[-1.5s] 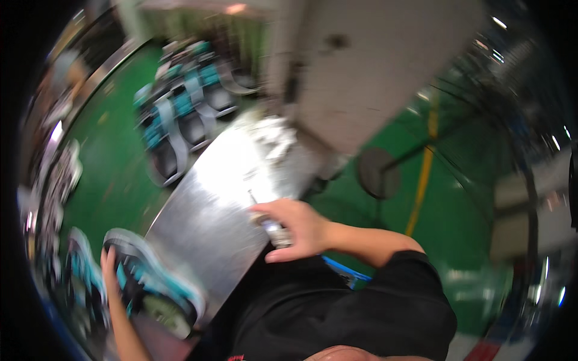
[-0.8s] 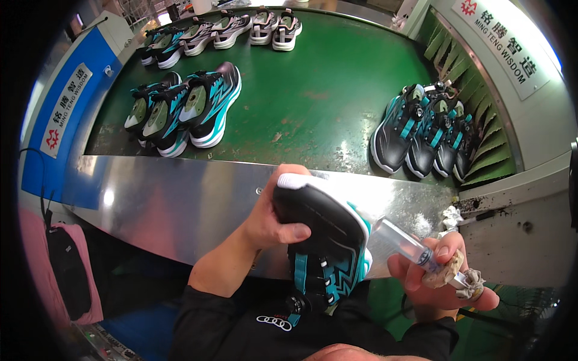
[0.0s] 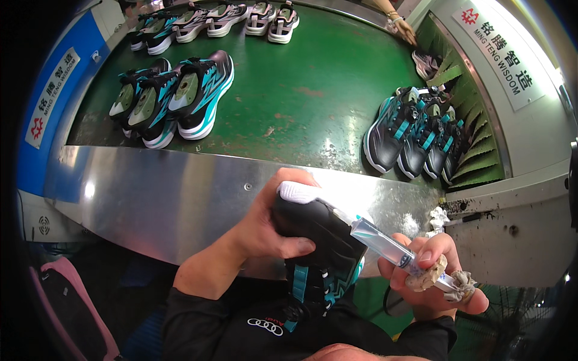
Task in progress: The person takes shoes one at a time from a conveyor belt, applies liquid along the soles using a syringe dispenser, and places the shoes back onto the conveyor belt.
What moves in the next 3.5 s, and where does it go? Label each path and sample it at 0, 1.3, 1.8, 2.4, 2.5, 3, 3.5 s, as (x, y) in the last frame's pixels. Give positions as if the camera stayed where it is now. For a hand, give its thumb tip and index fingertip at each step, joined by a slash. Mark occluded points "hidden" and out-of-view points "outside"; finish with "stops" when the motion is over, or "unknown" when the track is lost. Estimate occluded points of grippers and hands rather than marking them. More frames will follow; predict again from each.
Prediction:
clear syringe dispenser: (402, 257) (375, 289) (372, 294) (361, 280) (359, 280) (355, 286) (374, 305)
black and teal sneaker: (321, 248) (318, 219) (303, 225) (239, 234) (232, 237) (273, 248) (320, 242)
left hand: (310, 249)/(308, 185) (253, 151)/(282, 148) (247, 142)/(272, 145) (172, 207)/(177, 191) (163, 225)/(169, 209) (227, 309)/(230, 275) (290, 314)/(304, 286)
right hand: (488, 304)/(427, 258) (430, 329)/(384, 290) (416, 334)/(379, 297) (392, 329)/(365, 282) (387, 330)/(363, 281) (375, 341)/(359, 289) (399, 358)/(377, 306)

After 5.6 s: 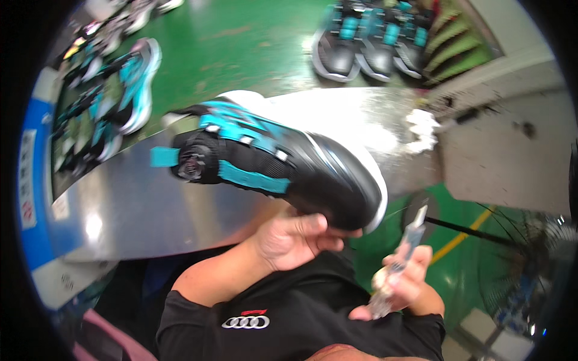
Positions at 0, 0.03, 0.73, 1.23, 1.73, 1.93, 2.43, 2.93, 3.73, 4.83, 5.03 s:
clear syringe dispenser: (402, 255) (404, 246) (351, 174) (363, 176) (354, 168) (362, 170) (389, 179) (381, 176) (254, 193) (303, 184) (305, 190)
black and teal sneaker: (275, 162) (280, 165) (290, 36) (307, 37) stops
black and teal sneaker: (134, 88) (134, 88) (134, 88) (134, 88) (142, 100) (171, 148) (203, 165) (181, 182) (171, 207) (176, 164) (185, 159)
left hand: (312, 226)/(342, 201) (295, 238)/(324, 207) (277, 61)/(281, 68) (144, 123)/(132, 116) (123, 123)/(114, 106) (162, 212)/(126, 171) (162, 111)/(169, 117) (168, 161)/(180, 97) (201, 213)/(173, 138) (152, 158)/(175, 106) (148, 145)/(179, 107)
right hand: (352, 310)/(389, 277) (354, 293)/(389, 256) (326, 210)/(349, 168) (334, 213)/(358, 169) (329, 208)/(352, 167) (336, 215)/(358, 169) (384, 224)/(395, 171) (431, 260)/(387, 162) (497, 292)/(247, 188) (435, 259)/(314, 178) (415, 262)/(310, 188)

